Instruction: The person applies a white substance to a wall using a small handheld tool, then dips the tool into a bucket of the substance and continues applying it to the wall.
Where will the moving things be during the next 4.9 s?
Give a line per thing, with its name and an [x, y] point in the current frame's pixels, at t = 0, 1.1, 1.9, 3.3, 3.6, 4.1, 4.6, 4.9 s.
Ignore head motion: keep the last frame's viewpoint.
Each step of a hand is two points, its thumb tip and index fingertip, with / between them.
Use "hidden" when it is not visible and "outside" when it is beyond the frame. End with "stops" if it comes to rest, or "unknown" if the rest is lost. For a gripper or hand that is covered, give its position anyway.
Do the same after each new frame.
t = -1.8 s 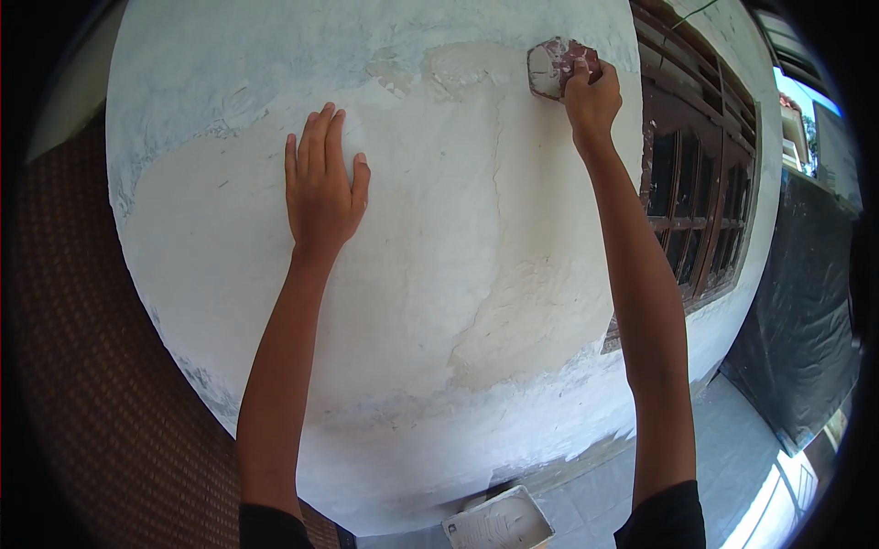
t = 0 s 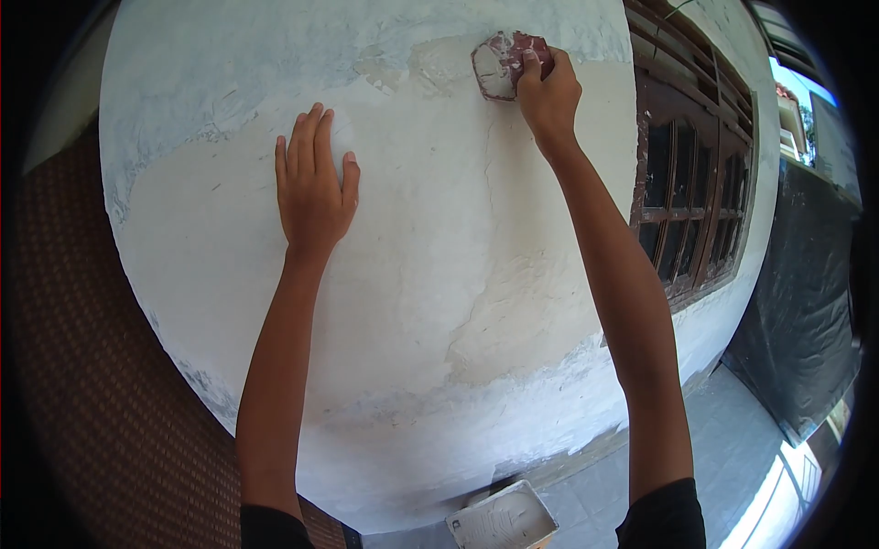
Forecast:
dark red plastic putty scraper: [510, 65] [543, 49] [501, 64] [534, 72] [519, 76] [511, 70] [525, 71] [528, 78]
right hand: [536, 52]/[545, 51] [560, 41]/[569, 46] [521, 50]/[529, 51] [553, 66]/[558, 69] [541, 62]/[548, 61] [526, 57]/[534, 54] [547, 63]/[549, 63] [558, 64]/[562, 63]

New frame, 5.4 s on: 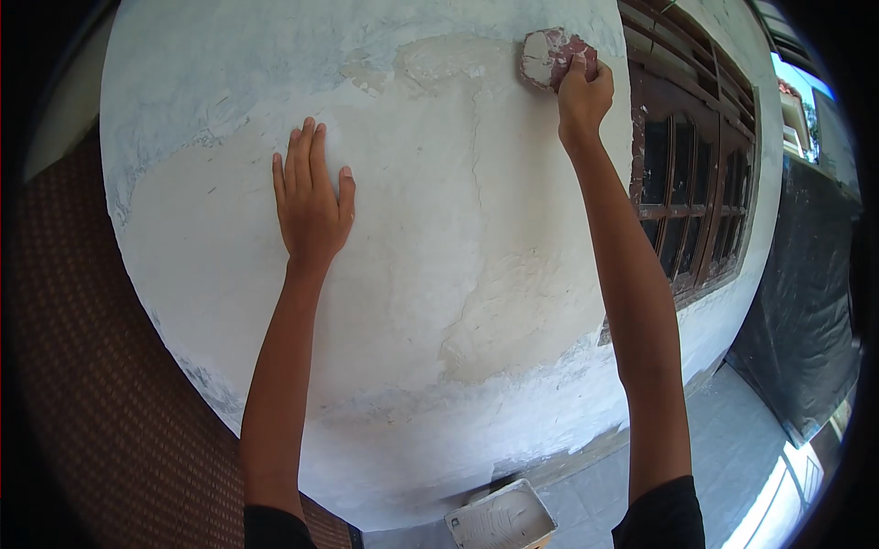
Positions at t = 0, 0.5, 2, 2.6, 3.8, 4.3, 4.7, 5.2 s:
dark red plastic putty scraper: [556, 59] [539, 55] [539, 52] [518, 73] [518, 450] [522, 518] [528, 525] [527, 534]
right hand: [573, 56]/[575, 58] [558, 48]/[565, 52] [558, 44]/[559, 50] [544, 63]/[551, 64] [527, 439]/[521, 437] [528, 513]/[523, 506] [535, 522]/[529, 518] [533, 531]/[526, 529]

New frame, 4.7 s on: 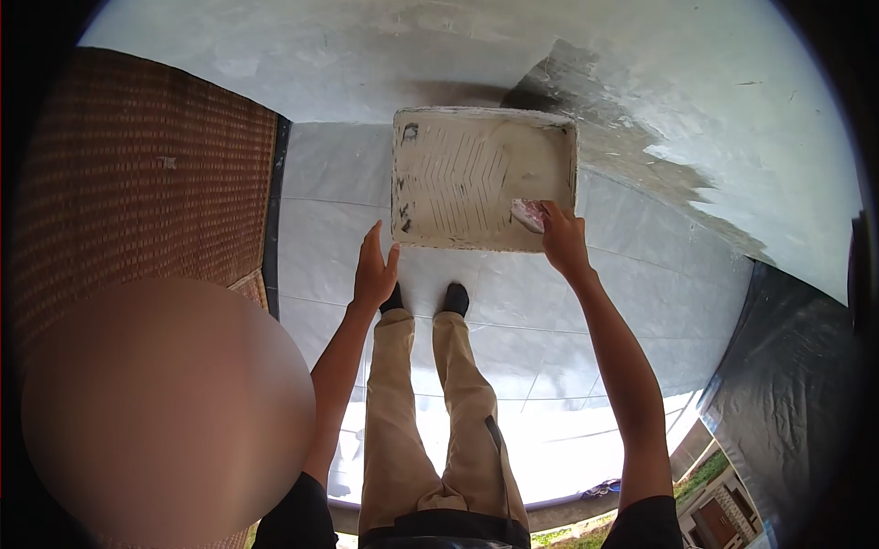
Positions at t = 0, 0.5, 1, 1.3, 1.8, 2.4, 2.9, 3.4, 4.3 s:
dark red plastic putty scraper: [530, 215] [518, 231] [492, 226] [497, 224] [533, 226] [585, 216] hidden hidden hidden
right hand: [544, 219]/[539, 204] [531, 233]/[522, 222] [501, 224]/[484, 214] [507, 219]/[490, 211] [534, 215]/[516, 205] [595, 196]/[575, 191] unknown

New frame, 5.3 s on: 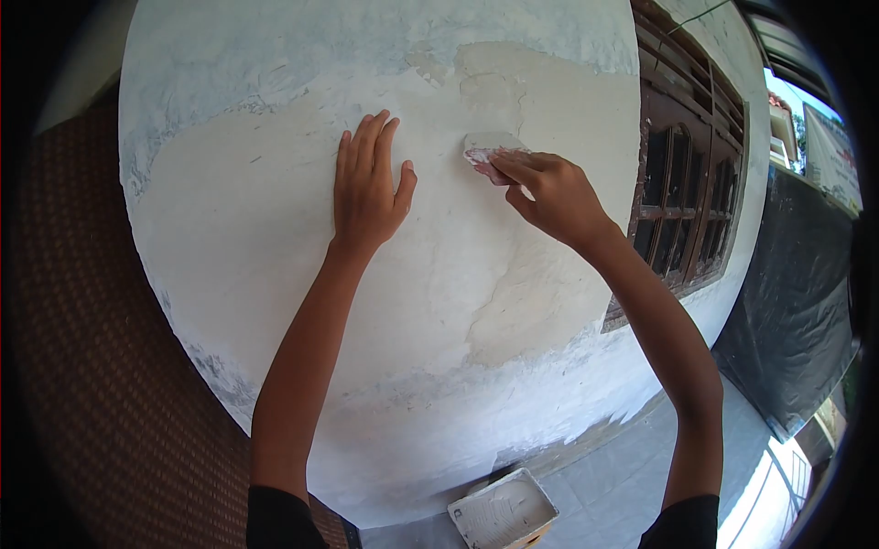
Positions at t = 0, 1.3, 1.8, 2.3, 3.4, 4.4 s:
dark red plastic putty scraper: [494, 162] [516, 74] [547, 63] [534, 79] [554, 82] [574, 90]
right hand: [517, 179]/[503, 163] [531, 72]/[547, 58] [553, 60]/[562, 58] [549, 75]/[560, 67] [567, 84]/[571, 74] [575, 85]/[583, 79]

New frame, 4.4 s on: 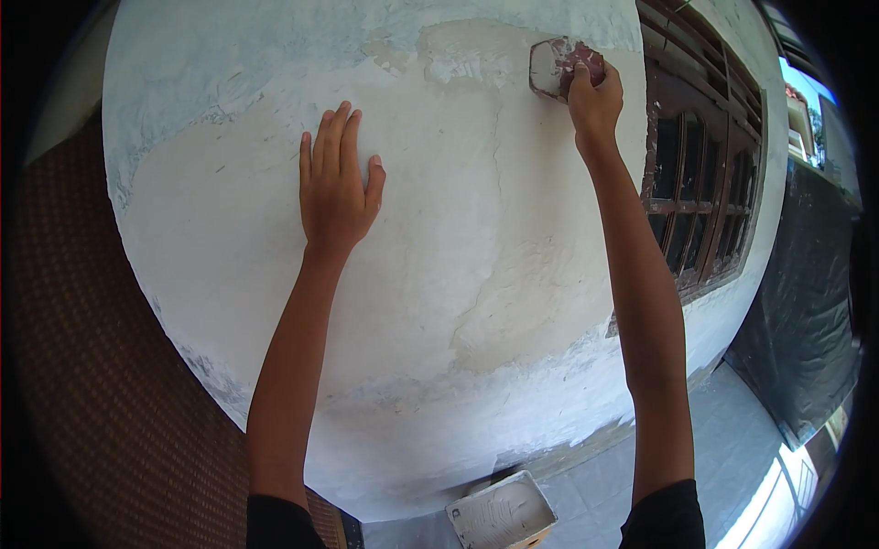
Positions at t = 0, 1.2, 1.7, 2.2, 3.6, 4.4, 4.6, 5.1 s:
dark red plastic putty scraper: [564, 69] [536, 81] [539, 68] [567, 63] [483, 51] [481, 45] [516, 42] [539, 41]
right hand: [564, 62]/[576, 57] [559, 70]/[570, 59] [554, 60]/[561, 47] [579, 56]/[586, 53] [511, 39]/[519, 31] [498, 32]/[508, 22] [531, 35]/[545, 30] [554, 37]/[561, 34]

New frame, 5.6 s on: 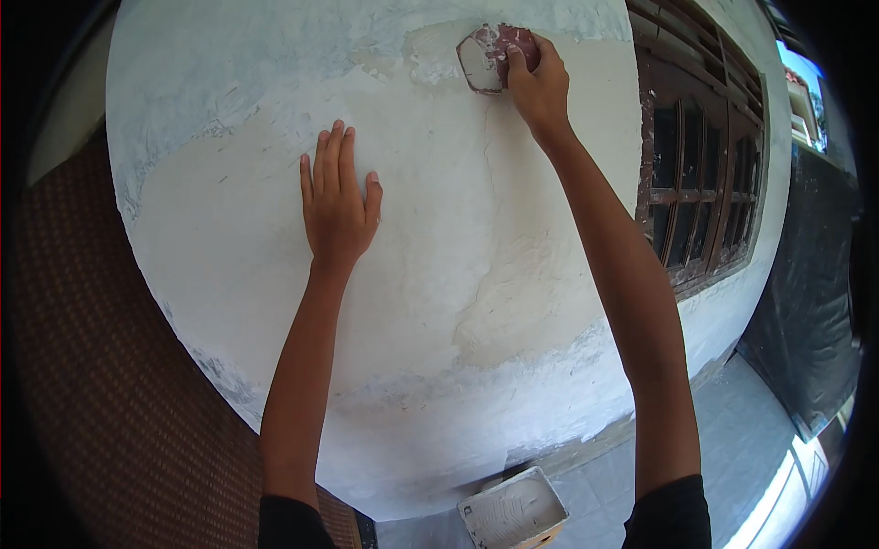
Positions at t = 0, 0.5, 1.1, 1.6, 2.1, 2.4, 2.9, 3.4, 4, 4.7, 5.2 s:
dark red plastic putty scraper: [496, 58] [537, 53] [550, 60] [543, 79] [566, 103] [585, 158] [528, 361] [524, 479] [529, 496] [523, 536] [520, 528]
right hand: [515, 47]/[532, 39] [554, 47]/[560, 40] [566, 56]/[570, 49] [559, 75]/[566, 65] [582, 101]/[583, 89] [602, 158]/[605, 151] [540, 354]/[537, 345] [531, 472]/[529, 466] [536, 496]/[531, 490] [536, 532]/[522, 531] [525, 525]/[515, 525]

